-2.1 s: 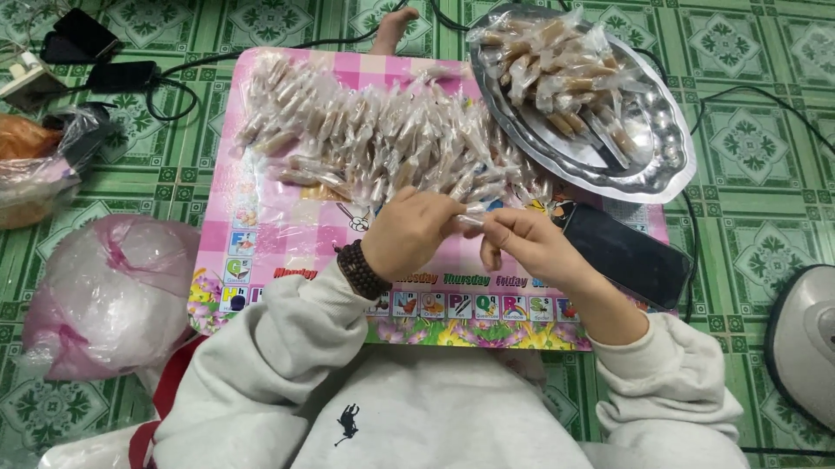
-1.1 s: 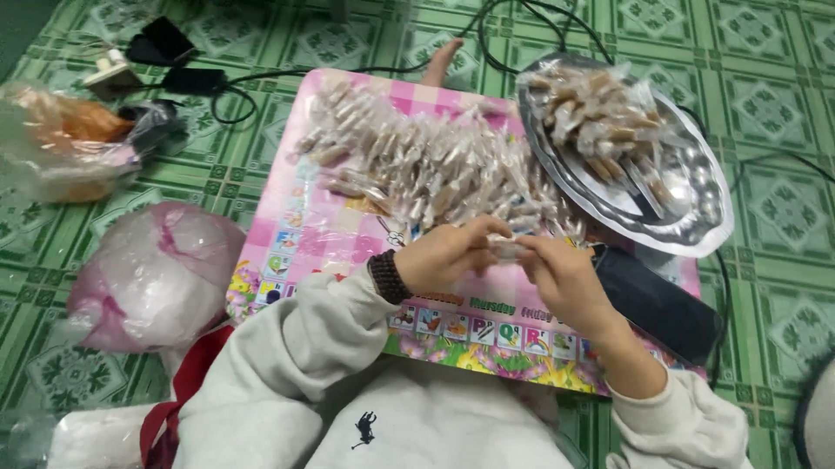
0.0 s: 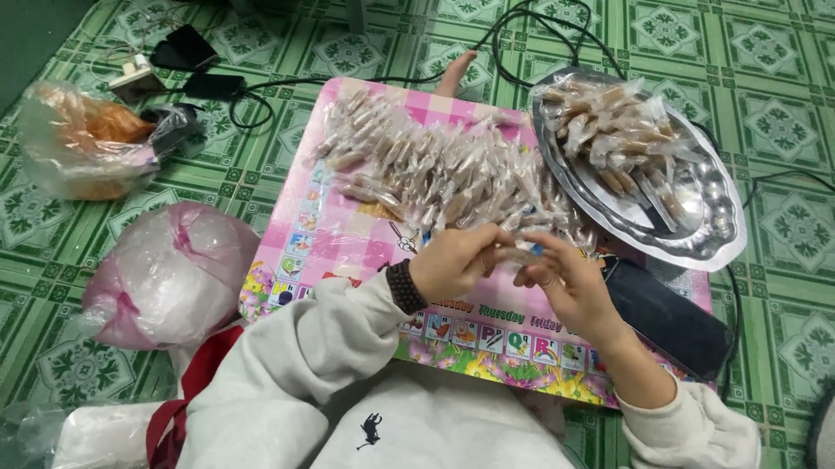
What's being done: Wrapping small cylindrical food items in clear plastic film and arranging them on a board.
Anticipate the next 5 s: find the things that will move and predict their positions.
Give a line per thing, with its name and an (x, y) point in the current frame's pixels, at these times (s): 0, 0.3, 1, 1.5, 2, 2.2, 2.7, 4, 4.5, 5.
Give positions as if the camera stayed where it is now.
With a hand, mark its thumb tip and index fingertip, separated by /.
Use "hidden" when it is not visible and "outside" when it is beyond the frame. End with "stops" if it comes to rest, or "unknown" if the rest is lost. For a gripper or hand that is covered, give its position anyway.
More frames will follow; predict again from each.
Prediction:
small brown candy stick in clear wrap: (514, 254) (517, 255) (512, 251) (520, 246) (538, 257) (538, 257) (538, 257) hidden hidden hidden
small brown candy stick: (673, 206) (673, 206) (673, 206) (673, 206) (673, 206) (681, 202) (727, 192) (513, 252) (518, 265) (516, 259)
left hand: (505, 254)/(510, 248) (508, 261)/(527, 238) (500, 254)/(514, 241) (503, 226)/(504, 217) (503, 221)/(506, 201) (496, 220)/(506, 201) (497, 223)/(512, 198) (513, 262)/(515, 242) (502, 247)/(517, 239) (512, 239)/(507, 244)
right hand: (532, 266)/(522, 237) (540, 256)/(524, 250) (533, 257)/(517, 252) (552, 238)/(551, 233) (684, 209)/(691, 199) (678, 214)/(687, 211) (747, 199)/(743, 195) (526, 265)/(518, 248) (526, 286)/(513, 273) (520, 275)/(510, 254)

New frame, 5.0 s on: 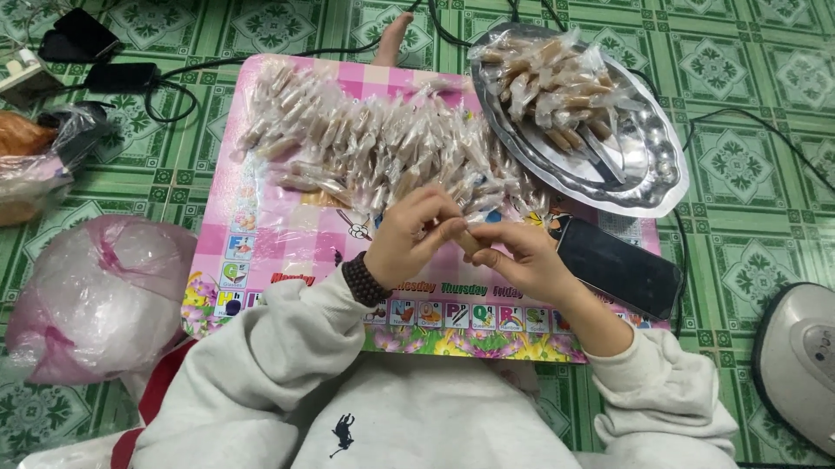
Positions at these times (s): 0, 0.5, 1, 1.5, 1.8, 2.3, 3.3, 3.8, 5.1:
small brown candy stick: (467, 242) (474, 235) (480, 224) (481, 216) (478, 221) (475, 230) (478, 236) (474, 228) (448, 244)
left hand: (465, 219)/(462, 224) (469, 238)/(476, 229) (480, 233)/(488, 210) (468, 225)/(468, 209) (470, 236)/(465, 215) (463, 226)/(466, 223) (469, 243)/(473, 235) (466, 240)/(464, 216) (305, 211)/(300, 213)
right hand: (478, 254)/(466, 233) (479, 245)/(466, 208) (493, 244)/(474, 199) (473, 238)/(480, 206) (484, 226)/(478, 212) (477, 263)/(478, 248) (477, 251)/(466, 199) (476, 243)/(479, 220) (473, 247)/(485, 230)

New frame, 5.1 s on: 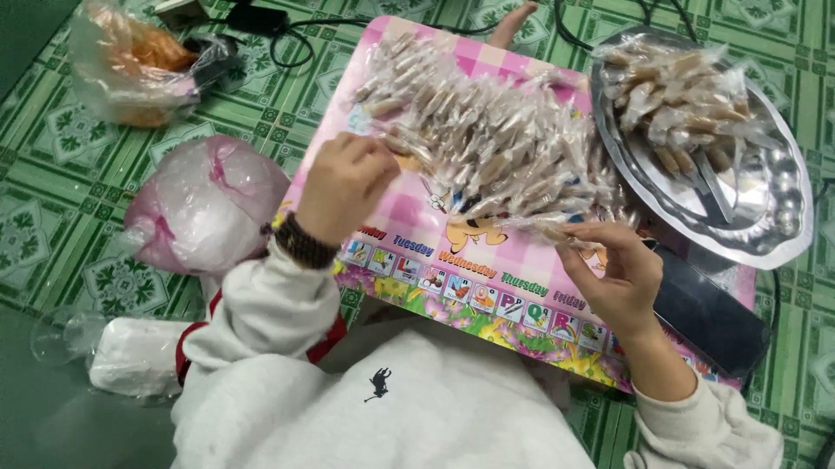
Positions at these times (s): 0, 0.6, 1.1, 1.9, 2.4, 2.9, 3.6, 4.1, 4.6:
small brown candy stick: (555, 233) (508, 271) (507, 276) (506, 274) (512, 270) (508, 270) (504, 264) (505, 258) (510, 254)
clear plastic film sheet: (391, 169) (495, 249) (501, 270) (503, 266) (507, 263) (507, 262) (505, 257) (505, 254) (510, 253)
left hand: (402, 171)/(397, 172) (477, 245)/(501, 236) (499, 313)/(512, 274) (492, 280)/(503, 265) (494, 277)/(507, 266) (496, 272)/(506, 261) (501, 265)/(501, 257) (495, 257)/(500, 251) (505, 248)/(502, 245)
right hand: (559, 246)/(579, 231) (521, 284)/(519, 270) (517, 285)/(512, 275) (517, 282)/(516, 277) (520, 270)/(515, 270) (513, 279)/(512, 267) (512, 274)/(507, 261) (516, 261)/(507, 249) (517, 257)/(512, 244)

